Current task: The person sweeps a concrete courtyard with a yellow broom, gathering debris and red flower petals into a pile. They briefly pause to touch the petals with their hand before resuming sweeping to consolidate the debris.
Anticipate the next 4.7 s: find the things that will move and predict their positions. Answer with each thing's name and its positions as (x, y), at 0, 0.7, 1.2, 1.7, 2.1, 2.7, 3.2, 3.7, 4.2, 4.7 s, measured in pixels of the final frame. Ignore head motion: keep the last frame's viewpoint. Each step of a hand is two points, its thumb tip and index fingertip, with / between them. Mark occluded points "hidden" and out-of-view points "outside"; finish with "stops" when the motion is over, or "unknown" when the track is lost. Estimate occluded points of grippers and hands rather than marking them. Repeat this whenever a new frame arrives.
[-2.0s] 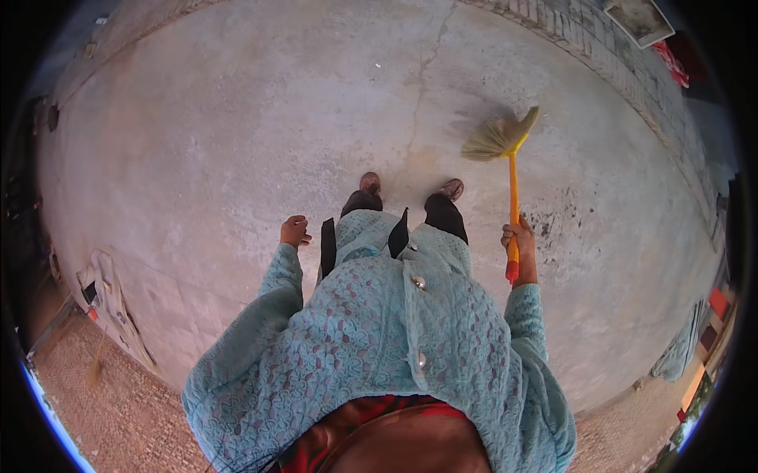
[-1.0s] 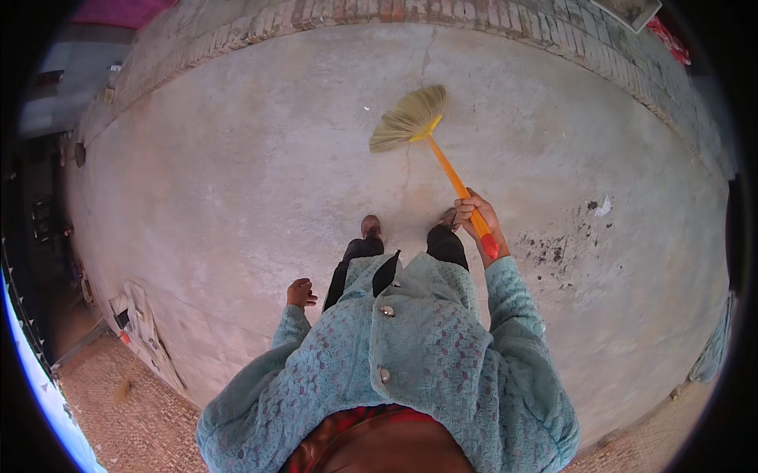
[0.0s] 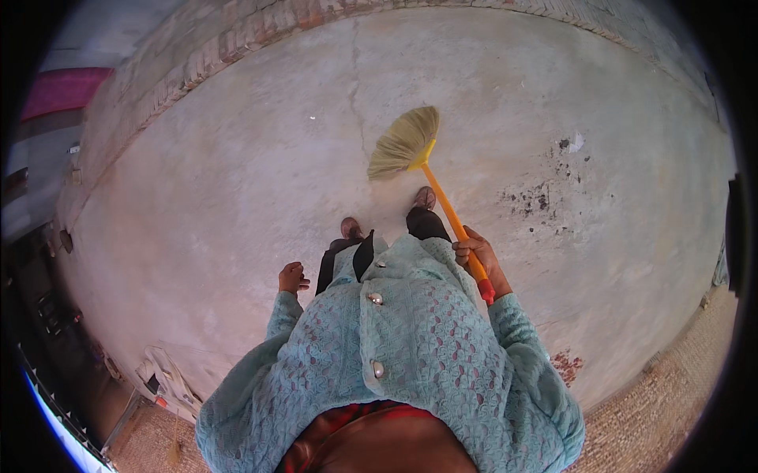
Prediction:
yellow broom with orange handle: (438, 192) (512, 113) (323, 80) (439, 50) (501, 58) (507, 78) (499, 76) (504, 73) (499, 57) (499, 80)
left hand: (300, 267)/(302, 264) (300, 259)/(299, 256) (305, 180)/(306, 179) (300, 97)/(300, 94) outside unknown
right hand: (461, 243)/(461, 226) (517, 178)/(523, 149) (365, 99)/(356, 89) (475, 80)/(471, 76) (507, 90)/(509, 86) (512, 102)/(510, 104) (504, 102)/(501, 104) (509, 106)/(508, 106) stops

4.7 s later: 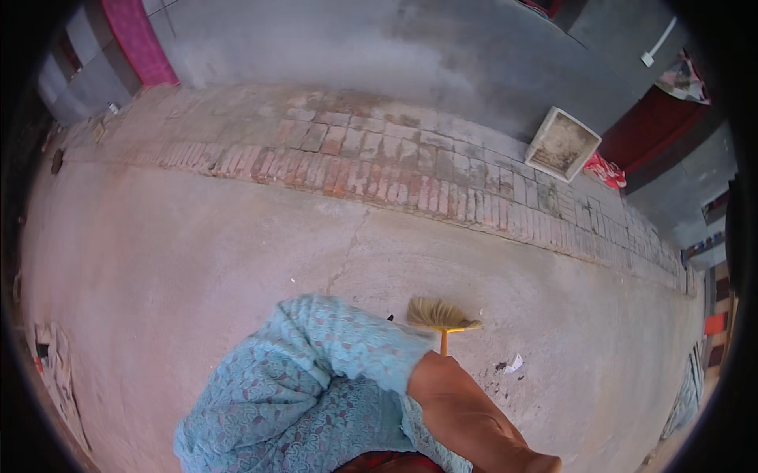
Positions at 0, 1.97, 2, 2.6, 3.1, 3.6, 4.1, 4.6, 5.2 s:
yellow broom with orange handle: (444, 336) (363, 290) (364, 289) (501, 339) (463, 277) (430, 234) (526, 254) (529, 239) (566, 234)
left hand: outside (274, 352)/(272, 348) (273, 350)/(271, 345) (304, 326)/(301, 320) (303, 332)/(298, 327) (343, 276)/(346, 274) (359, 254)/(359, 253) (387, 246)/(383, 249) (426, 215)/(426, 217)
right hand: (444, 360)/(444, 361) (383, 310)/(377, 311) (384, 304)/(377, 306) (501, 354)/(499, 356) (478, 315)/(471, 310) (455, 249)/(449, 251) (537, 268)/(535, 268) (543, 260)/(538, 257) (568, 252)/(567, 249)

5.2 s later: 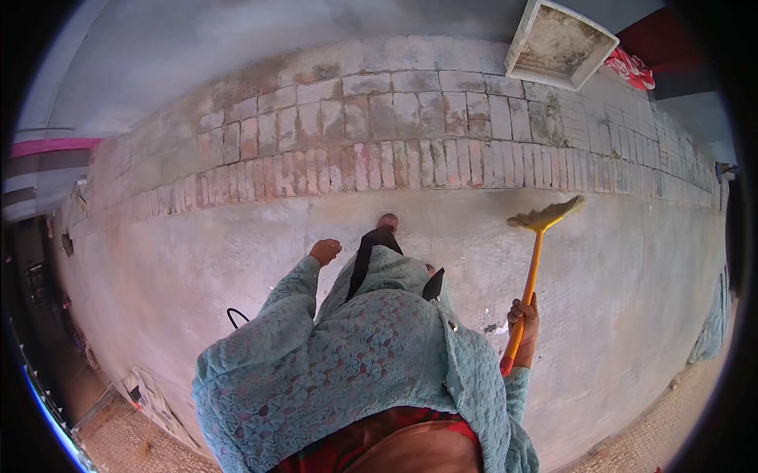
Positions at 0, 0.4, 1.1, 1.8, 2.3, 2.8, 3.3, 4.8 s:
yellow broom with orange handle: (533, 266) (488, 205) (546, 292) (529, 308) (565, 277) (582, 305) (504, 368) (568, 316)
left hand: (338, 251)/(339, 251) (335, 242)/(335, 245) (360, 233)/(359, 231) (376, 230)/(373, 226) (407, 217)/(404, 211) (476, 186)/(470, 183) (531, 194)/(525, 191) (521, 183)/(515, 178)
right hand: (521, 306)/(531, 288) (500, 261)/(499, 238) (532, 331)/(541, 312) (517, 339)/(521, 327) (555, 306)/(557, 292) (571, 323)/(572, 317) (488, 369)/(486, 369) (562, 316)/(559, 321)

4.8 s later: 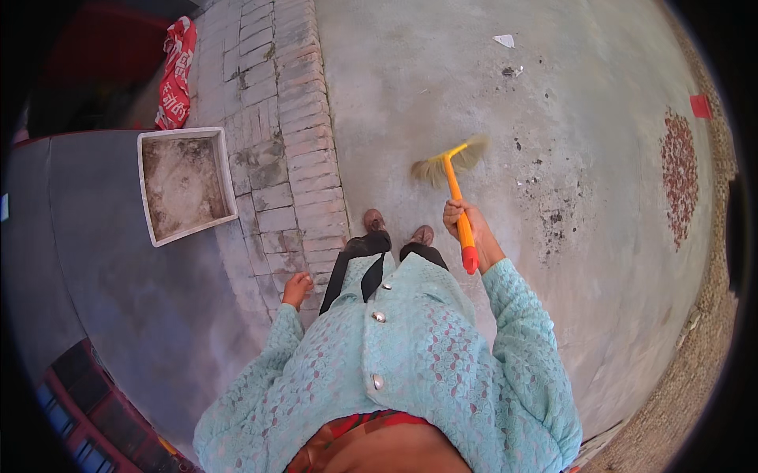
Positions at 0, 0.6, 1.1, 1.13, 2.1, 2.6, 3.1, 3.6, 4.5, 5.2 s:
yellow broom with orange handle: (454, 186) (550, 188) (542, 296) (540, 293) (558, 175) (545, 159) (592, 277) (565, 263) (591, 220) (571, 157)
left hand: (308, 280)/(308, 276) (317, 271)/(317, 267) (324, 236)/(324, 231) (323, 236)/(323, 232) (359, 197)/(357, 198) (378, 201)/(375, 199) (433, 156)/(428, 155) (407, 182)/(401, 180) (415, 176)/(410, 174) (399, 169)/(394, 167)
right hand: (452, 201)/(459, 207) (543, 243)/(543, 230) (534, 306)/(535, 309) (532, 300)/(533, 303) (543, 231)/(546, 220) (538, 217)/(537, 202) (551, 323)/(562, 316) (544, 279)/(546, 280) (561, 269)/(571, 256) (555, 210)/(558, 195)

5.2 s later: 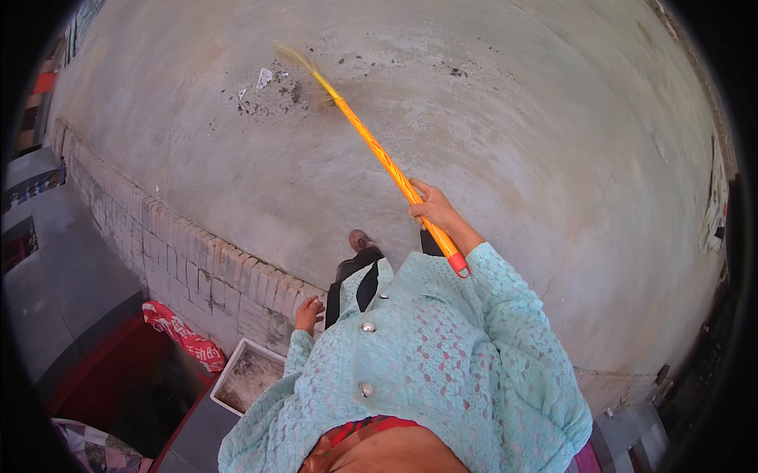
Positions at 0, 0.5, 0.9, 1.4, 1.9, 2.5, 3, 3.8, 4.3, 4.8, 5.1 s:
yellow broom with orange handle: (375, 148) (535, 192) (524, 156) (438, 82) (564, 95) (522, 79) (476, 21) (449, 13) (570, 57) (515, 26) outside
left hand: (316, 301)/(317, 296) (325, 262)/(325, 258) (330, 250)/(329, 246) (345, 237)/(342, 234) (375, 151)/(375, 153) (387, 160)/(383, 161) (369, 141)/(367, 146) (369, 151)/(366, 154) (402, 110)/(398, 113) (411, 114)/(406, 119) (410, 115)/(408, 120)
right hand: (415, 210)/(410, 183) (526, 251)/(529, 239) (512, 196)/(514, 192) (469, 142)/(457, 121) (572, 156)/(576, 142) (525, 113)/(525, 109) (522, 76)/(509, 63) (491, 60)/(477, 47) (576, 97)/(573, 91) (542, 65)/(533, 59) (518, 12)/(502, 8)

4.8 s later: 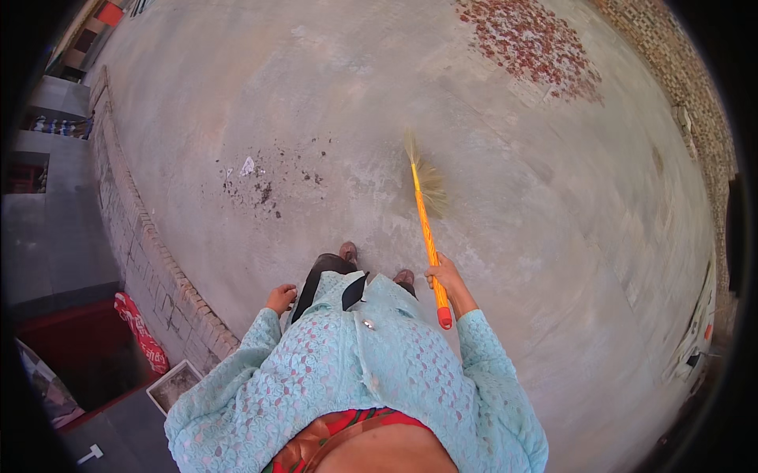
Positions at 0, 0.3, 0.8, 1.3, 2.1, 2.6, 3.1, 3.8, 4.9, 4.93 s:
yellow broom with orange handle: (423, 218) (382, 168) (447, 111) (395, 79) (357, 29) (358, 14) (359, 12) (363, 22) (374, 6) (374, 8)
left hand: (294, 291)/(296, 289) (304, 282)/(306, 282) (315, 214)/(318, 215) (316, 205)/(318, 208) (321, 57)/(325, 63) (355, 12)/(355, 19) (352, 18)/(350, 28) (351, 37)/(355, 38) (353, 17)/(358, 23) (352, 18)/(358, 24)
right hand: (427, 271)/(429, 256) (412, 217)/(408, 200) (460, 148)/(463, 142) (414, 91)/(413, 91) (359, 37)/(359, 39) (365, 26)/(365, 36) (477, 71)/(468, 53) (448, 38)/(437, 31) (453, 56)/(429, 27) (453, 56)/(429, 27)

